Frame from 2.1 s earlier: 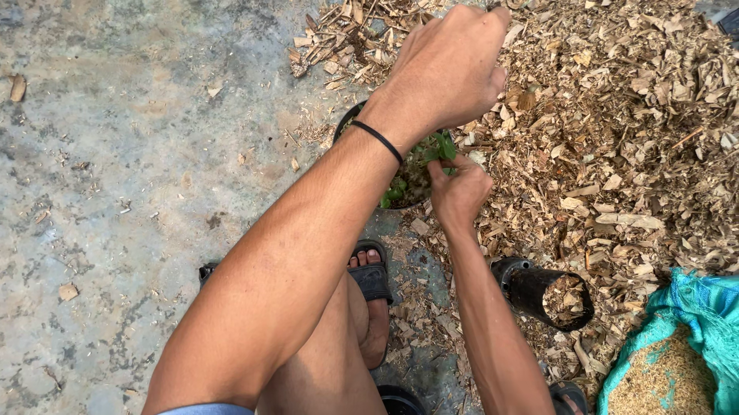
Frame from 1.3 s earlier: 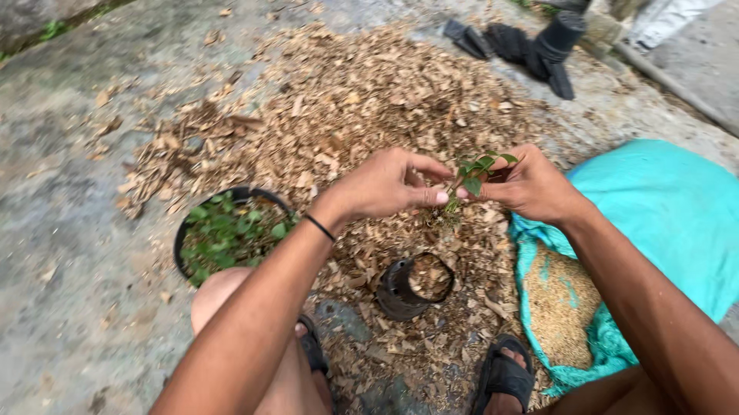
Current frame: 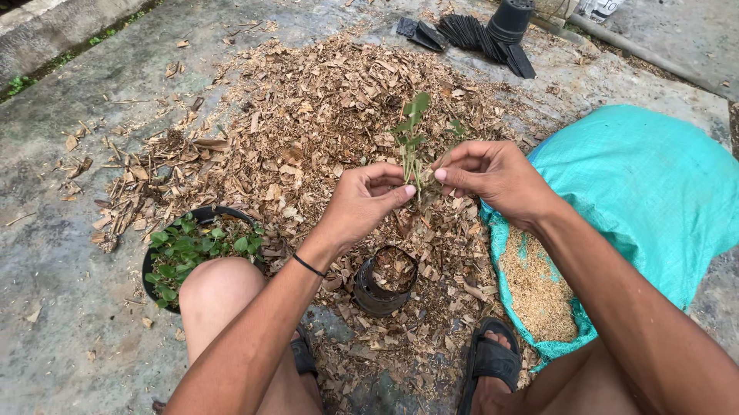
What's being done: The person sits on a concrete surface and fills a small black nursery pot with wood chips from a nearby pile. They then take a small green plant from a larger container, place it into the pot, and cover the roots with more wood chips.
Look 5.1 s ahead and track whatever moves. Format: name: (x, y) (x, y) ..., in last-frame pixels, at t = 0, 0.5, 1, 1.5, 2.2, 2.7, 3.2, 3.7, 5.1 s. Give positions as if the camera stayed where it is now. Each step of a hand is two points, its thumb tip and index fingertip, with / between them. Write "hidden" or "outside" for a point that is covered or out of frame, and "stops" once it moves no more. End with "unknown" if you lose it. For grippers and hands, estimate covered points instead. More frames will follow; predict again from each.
small green seedling with dark leaves: (420, 156) (423, 152) (440, 146) (438, 151) (456, 145) (484, 146) (504, 160) (501, 165) (404, 256)
long-stemmed green seedling: (411, 138) (411, 140) (405, 135) (405, 150) (301, 116) (184, 160) (233, 180) (229, 204) (229, 205)
left hand: (412, 193)/(413, 181) (411, 191)/(410, 182) (404, 181)/(400, 174) (394, 192)/(394, 189) (314, 165)/(312, 157) (211, 191)/(208, 189) (225, 209)/(227, 203) (217, 226)/(213, 222) (380, 273)/(379, 263)
right hand: (441, 176)/(437, 172) (420, 203)/(424, 188) (433, 184)/(433, 180) (440, 192)/(444, 183) (450, 187)/(452, 187) (473, 167)/(475, 162) (486, 177)/(494, 169) (483, 197)/(483, 187) (397, 273)/(400, 266)

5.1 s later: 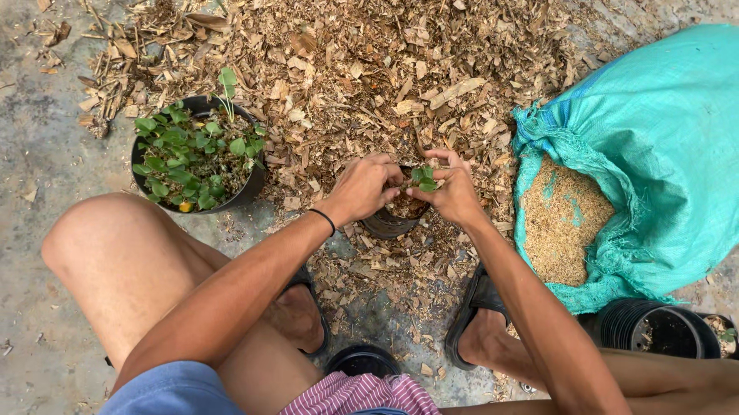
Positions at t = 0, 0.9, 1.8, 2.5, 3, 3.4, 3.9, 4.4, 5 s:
small green seedling with dark leaves: (423, 180) (420, 183) (415, 185) (414, 199) (419, 219) (429, 256) (430, 249) (425, 245) (426, 235)
left hand: (394, 195)/(394, 185) (402, 197)/(402, 182) (409, 197)/(411, 188) (403, 206)/(410, 192) (404, 222)/(412, 211) (408, 246)/(425, 241) (414, 248)/(423, 241) (410, 247)/(420, 235) (408, 237)/(417, 228)
right hand: (412, 197)/(416, 190) (408, 199)/(410, 189) (424, 205)/(422, 195) (465, 208)/(464, 195) (420, 155)/(418, 141) (378, 67)/(389, 14) (388, 68)/(385, 40) (414, 118)/(405, 118) (423, 94)/(419, 89)

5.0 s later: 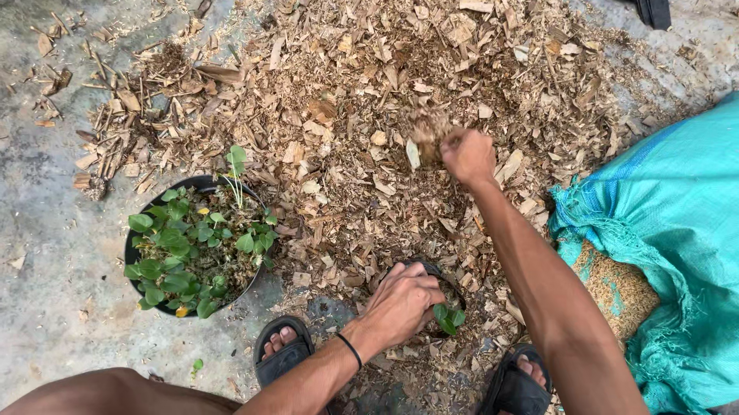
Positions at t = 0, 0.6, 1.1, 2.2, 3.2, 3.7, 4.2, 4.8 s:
small green seedling with dark leaves: (448, 318) (450, 315) (439, 285) (422, 269) (426, 260) (430, 260) (435, 261) (442, 260)
left hand: (429, 318)/(439, 308) (428, 314)/(439, 303) (423, 288)/(433, 275) (412, 276)/(422, 261) (417, 271)/(422, 255) (422, 271)/(426, 256) (424, 273)/(430, 262) (432, 275)/(437, 266)
right hand: (448, 150)/(443, 142) (432, 183)/(441, 198) (461, 195)/(482, 164) (445, 292)/(451, 253) (460, 294)/(453, 273) (442, 296)/(443, 295) (461, 266)/(449, 258) (480, 274)/(474, 270)

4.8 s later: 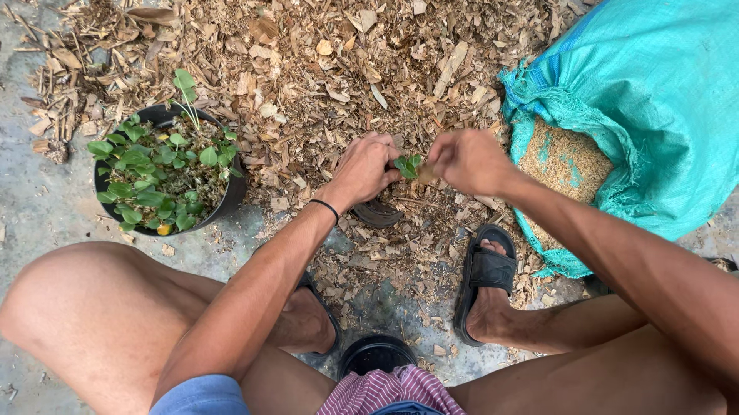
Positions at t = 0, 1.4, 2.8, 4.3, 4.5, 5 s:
left hand: (400, 184)/(403, 174) (398, 181)/(405, 167) (403, 178)/(405, 167) (396, 181)/(404, 165) (390, 180)/(391, 169) (383, 181)/(391, 169)
right hand: (442, 169)/(436, 168) (434, 210)/(397, 201) (414, 220)/(416, 209) (449, 189)/(417, 164) (445, 187)/(403, 177) (439, 185)/(410, 175)

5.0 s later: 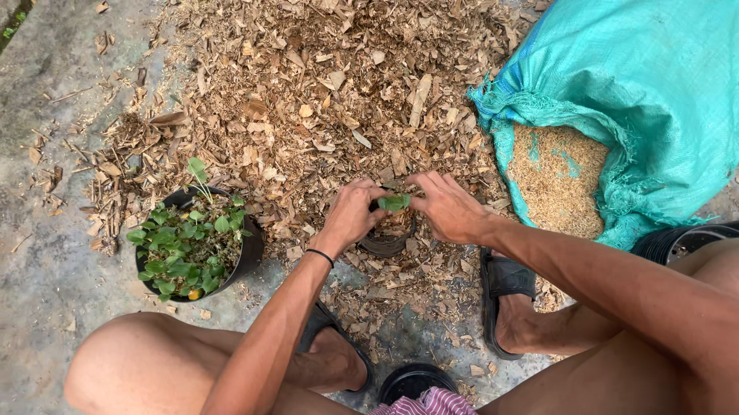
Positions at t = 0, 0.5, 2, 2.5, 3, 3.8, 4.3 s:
small green seedling with dark leaves: (394, 202) (401, 190) (380, 205) (382, 203) (383, 207) (375, 220) (374, 217)
left hand: (383, 214)/(389, 201) (376, 213)/(388, 197) (379, 214)/(382, 200) (383, 211)/(386, 200) (383, 216)/(386, 203) (376, 229)/(381, 215) (376, 225)/(382, 211)
right hand: (435, 207)/(406, 204) (434, 214)/(404, 196) (433, 236)/(427, 225) (408, 270)/(421, 244) (429, 282)/(404, 270) (378, 201)/(364, 191) (389, 196)/(378, 202)

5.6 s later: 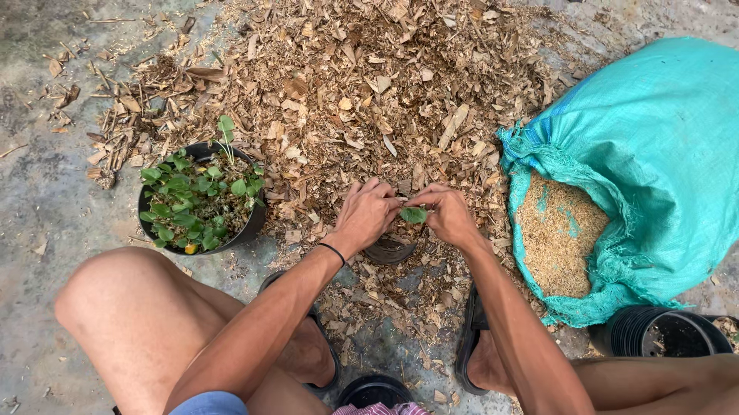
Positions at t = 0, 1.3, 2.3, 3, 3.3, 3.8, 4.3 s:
small green seedling with dark leaves: (412, 214) (405, 209) (424, 207) (424, 207) (424, 207) (441, 170) (442, 136)
small black nursery pot: (395, 227) (395, 227) (395, 227) (395, 227) (397, 224) (413, 191) (429, 152)
left hand: (397, 215)/(395, 208) (391, 217)/(392, 212) (398, 224)/(397, 206) (340, 173)/(338, 165) (353, 208)/(355, 200) (356, 183)/(364, 191) (383, 139)/(410, 144)
right hand: (426, 218)/(407, 207) (416, 226)/(409, 220) (434, 201)/(429, 194) (433, 204)/(429, 200) (422, 218)/(415, 212) (443, 182)/(427, 171) (472, 127)/(457, 98)

